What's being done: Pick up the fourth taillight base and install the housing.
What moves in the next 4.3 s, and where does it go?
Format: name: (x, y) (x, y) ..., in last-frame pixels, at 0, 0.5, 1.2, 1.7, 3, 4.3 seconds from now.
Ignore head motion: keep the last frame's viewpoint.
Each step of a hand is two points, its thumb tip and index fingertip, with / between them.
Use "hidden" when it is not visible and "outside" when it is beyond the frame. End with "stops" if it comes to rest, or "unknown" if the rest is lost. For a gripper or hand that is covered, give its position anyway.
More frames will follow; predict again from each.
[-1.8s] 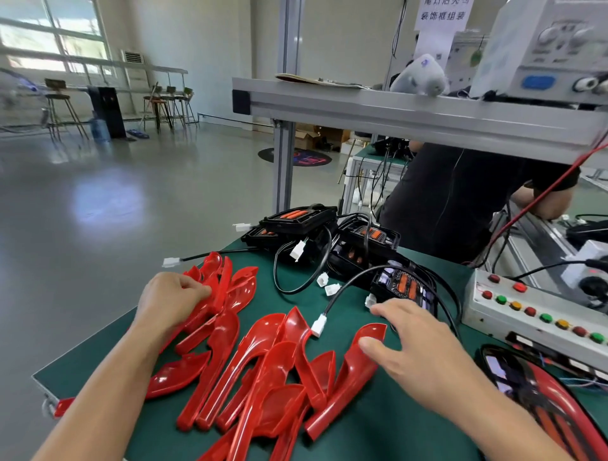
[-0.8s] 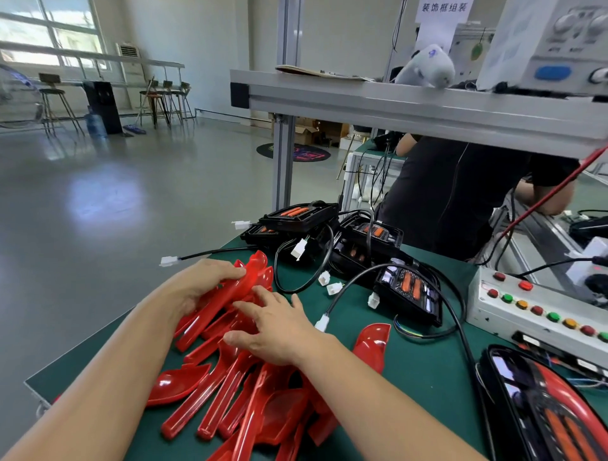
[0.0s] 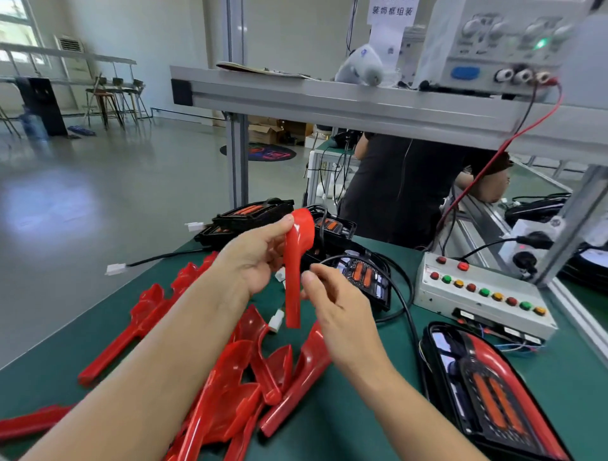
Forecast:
red curved housing piece: (296, 259) (414, 269) (502, 355) (467, 358) (460, 349) (506, 365)
black taillight base with red trim and cable: (491, 394) (491, 394) (494, 393) (525, 391) (518, 372) (552, 410)
left hand: (295, 220)/(298, 232) (392, 228)/(409, 244) (443, 336)/(443, 336) (463, 303)/(466, 311) (469, 316)/(450, 300) (537, 347)/(552, 329)
right hand: (301, 273)/(295, 272) (407, 301)/(410, 278) (497, 377)/(484, 346) (474, 444)/(492, 402) (491, 407)/(468, 386) (603, 432)/(505, 395)

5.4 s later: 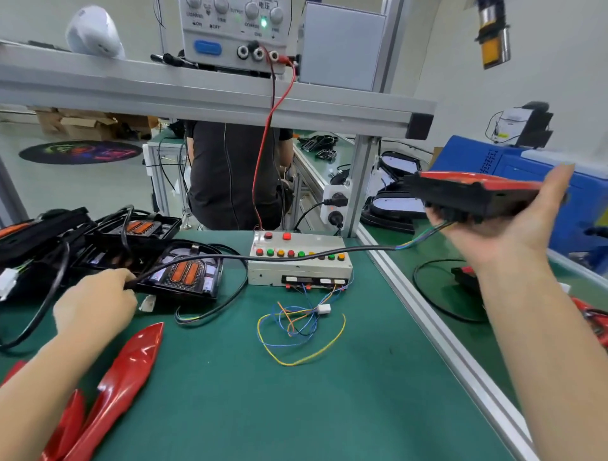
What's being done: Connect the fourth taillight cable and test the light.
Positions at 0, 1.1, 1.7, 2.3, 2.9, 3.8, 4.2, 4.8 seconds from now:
red curved housing piece: (456, 178) (371, 297) stops
black taillight base with red trim and cable: (480, 195) (396, 306) stops
white test connector with colored wires: (323, 310) (323, 310) (323, 310) (323, 310) (316, 307) (278, 262) (287, 273) (282, 288)
left hand: (120, 294)/(131, 280) (275, 286)/(286, 296) (328, 332)/(343, 350) (334, 338)/(318, 325) (311, 305)/(316, 284) (277, 269)/(279, 256) (280, 285)/(290, 267) (274, 295)/(281, 276)
right hand: (557, 161)/(482, 167) (416, 268)/(422, 283) (325, 268)/(319, 257) (398, 266)/(389, 275) (399, 259)/(391, 259) (355, 273)/(346, 256) (308, 288)/(302, 283) (305, 285)/(310, 317)

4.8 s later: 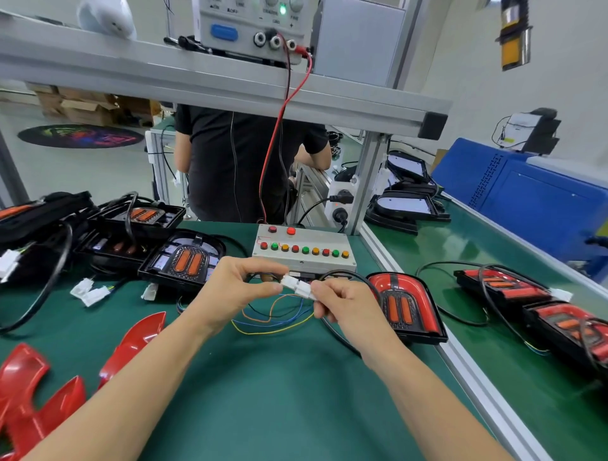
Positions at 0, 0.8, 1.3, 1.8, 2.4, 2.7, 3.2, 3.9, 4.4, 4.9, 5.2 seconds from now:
red curved housing piece: (378, 287) (378, 287) (378, 287) (406, 297) (444, 270) (449, 262) (387, 281) (386, 282) (382, 282) (389, 281) (394, 281)
black taillight base with red trim and cable: (403, 307) (403, 307) (403, 307) (410, 306) (447, 285) (458, 280) (392, 300) stops
white test connector with colored wires: (290, 282) (289, 298) (285, 324) (295, 326) (307, 327) (313, 328) stops
left hand: (279, 289)/(287, 270) (279, 297)/(288, 289) (271, 314)/(286, 321) (340, 337)/(383, 310) (358, 333)/(363, 293) (343, 330)/(374, 302) (331, 322)/(358, 323) (257, 250)/(262, 232) (314, 282)/(320, 239) (339, 291)/(332, 243) (340, 295)/(334, 245)
right hand: (311, 280)/(315, 313) (302, 292)/(300, 313) (423, 294)/(449, 294) (415, 309)/(410, 305) (449, 289)/(455, 287) (462, 288)/(466, 281) (419, 301)/(395, 298) (415, 303)/(396, 300) stops

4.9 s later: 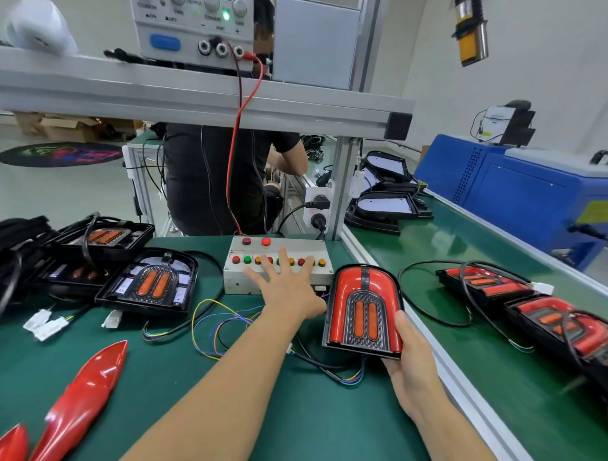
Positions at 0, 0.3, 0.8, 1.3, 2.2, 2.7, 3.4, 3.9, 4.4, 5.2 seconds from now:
white test connector with colored wires: (288, 349) (288, 349) (288, 349) (288, 349) (288, 349) (288, 349) (288, 349) (288, 349) (288, 349) (271, 336)
left hand: (317, 302)/(308, 252) (318, 306)/(311, 254) (302, 302)/(313, 257) (301, 300)/(312, 256) (302, 298)/(312, 256) (299, 294)/(312, 255) (306, 284)/(314, 254) (303, 284)/(315, 254) (285, 276)/(307, 252) (273, 334)/(285, 318)
right hand: (393, 313)/(372, 310) (393, 312)/(372, 309) (406, 310)/(374, 303) (412, 312)/(380, 300) (411, 312)/(379, 302) (413, 312)/(380, 304) (413, 312)/(380, 304) (414, 312)/(382, 305) (412, 310)/(379, 307) (391, 314)/(404, 301)

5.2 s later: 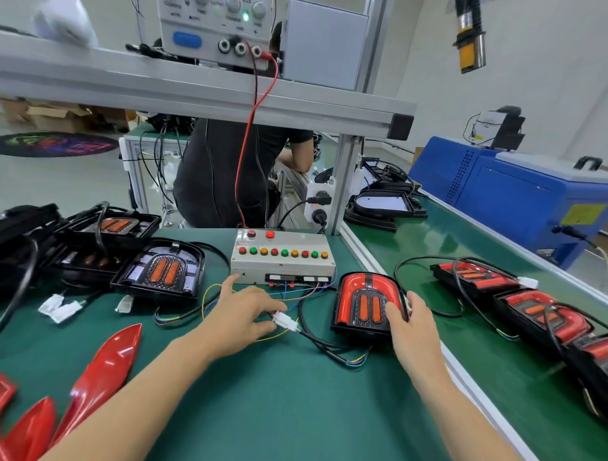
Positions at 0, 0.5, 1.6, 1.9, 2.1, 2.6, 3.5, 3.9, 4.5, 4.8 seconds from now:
red curved housing piece: (346, 297) (351, 293) (351, 293) (349, 296) (349, 296) (352, 302) (391, 275) (422, 250) (448, 224) (431, 241)
black taillight base with red trim and cable: (368, 305) (373, 306) (373, 306) (371, 305) (372, 306) (374, 312) (414, 289) (442, 262) (466, 232) (445, 246)
left hand: (279, 320)/(290, 305) (279, 326)/(289, 315) (308, 320)/(320, 284) (347, 350)/(333, 308) (327, 329)/(316, 304) (321, 331)/(310, 307) (390, 280)/(400, 275) (385, 276)/(380, 274) (419, 280)/(418, 242) (431, 290)/(438, 254)
right hand: (390, 302)/(402, 291) (276, 337)/(286, 325) (390, 274)/(389, 287) (393, 292)/(392, 314) (388, 301)/(390, 315) (387, 309)/(384, 323) (431, 297)/(412, 289) (454, 265)/(450, 266) (467, 228)/(486, 238) (450, 237)/(479, 249)

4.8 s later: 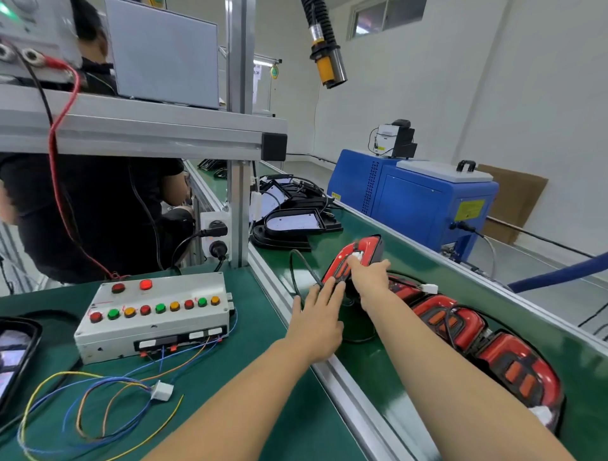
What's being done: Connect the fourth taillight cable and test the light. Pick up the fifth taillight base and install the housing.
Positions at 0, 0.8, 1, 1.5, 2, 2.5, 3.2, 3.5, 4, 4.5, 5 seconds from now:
red curved housing piece: (339, 259) (313, 273) stops
black taillight base with red trim and cable: (353, 263) (328, 276) stops
black taillight base with orange strips: outside outside outside outside outside outside outside outside outside outside (36, 317)
left hand: (337, 319)/(341, 278) (331, 328)/(330, 290) (324, 325)/(324, 288) (272, 334)/(264, 295) (166, 362)/(154, 314) outside/(4, 347) outside outside outside outside outside
right hand: (352, 256)/(382, 263) (343, 274)/(371, 256) (342, 270)/(372, 250) (286, 291)/(319, 258) (176, 344)/(210, 294) (2, 407)/(59, 328) outside outside outside outside outside

